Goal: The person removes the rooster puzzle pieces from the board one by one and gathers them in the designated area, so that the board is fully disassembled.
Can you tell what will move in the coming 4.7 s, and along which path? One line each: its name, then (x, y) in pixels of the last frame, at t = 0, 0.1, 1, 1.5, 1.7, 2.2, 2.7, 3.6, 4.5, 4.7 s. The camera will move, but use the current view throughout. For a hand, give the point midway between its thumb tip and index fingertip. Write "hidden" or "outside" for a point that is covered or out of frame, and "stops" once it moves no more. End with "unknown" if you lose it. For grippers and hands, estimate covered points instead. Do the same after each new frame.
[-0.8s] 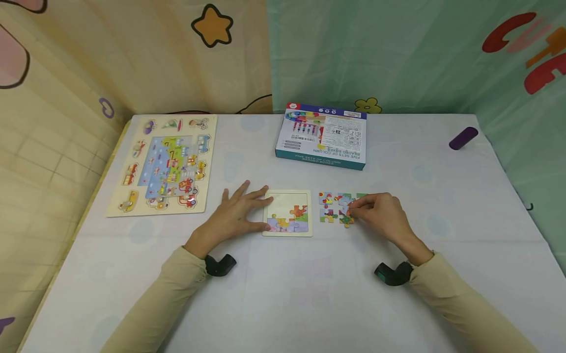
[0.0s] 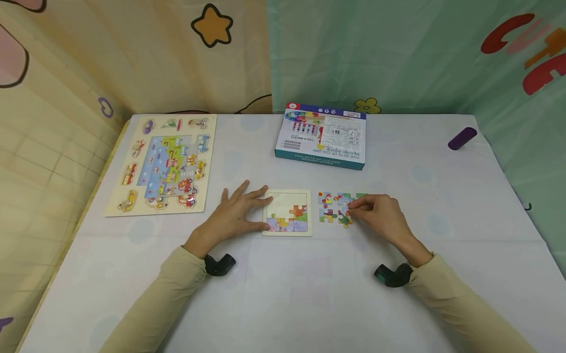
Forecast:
orange and green puzzle piece: (299, 212) (299, 212) (298, 212) (298, 212) (297, 213) (298, 211) (309, 209) (360, 213) stops
right hand: (350, 211) (350, 211) (302, 213) (302, 213) (303, 214) (303, 211) (315, 207) (367, 210) (370, 213) (370, 213)

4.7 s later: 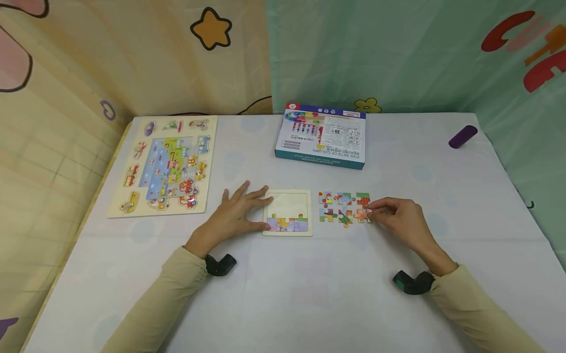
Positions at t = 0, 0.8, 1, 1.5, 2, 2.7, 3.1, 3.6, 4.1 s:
right hand: (370, 213) (369, 213) (370, 213) (356, 210) (305, 214) (277, 223) stops

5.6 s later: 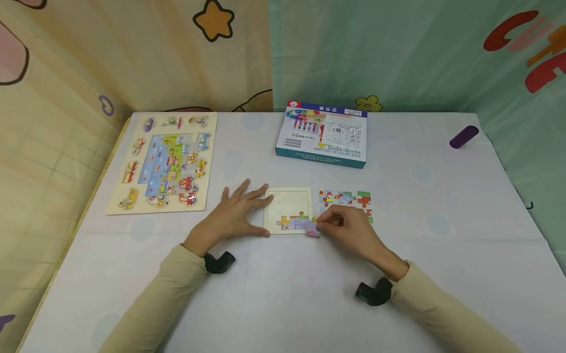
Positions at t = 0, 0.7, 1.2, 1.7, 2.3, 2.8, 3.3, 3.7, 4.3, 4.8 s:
purple and pink corner puzzle piece: (312, 228) (327, 234) stops
yellow and purple puzzle piece: (286, 223) (286, 223) (286, 223) (286, 223) (286, 223) (286, 223) (285, 222) (286, 224) (307, 224) (340, 228)
right hand: (316, 227) (332, 232) (332, 232) (329, 227) (294, 220) (293, 224) (293, 223) (292, 223) (317, 224) (350, 227)

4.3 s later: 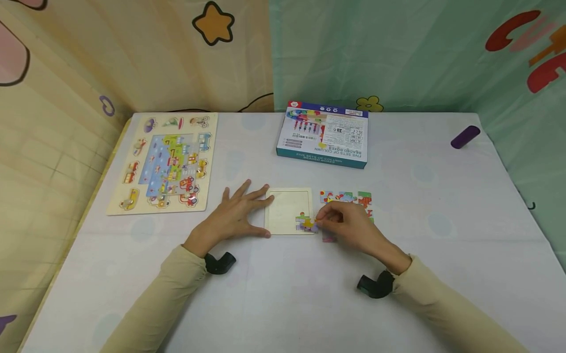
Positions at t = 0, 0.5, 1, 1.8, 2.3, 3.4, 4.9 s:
yellow and purple puzzle piece: (308, 225) (341, 229) (348, 235) stops
right hand: (317, 224) (351, 227) (357, 234) (356, 234) (351, 229) (302, 218) unknown

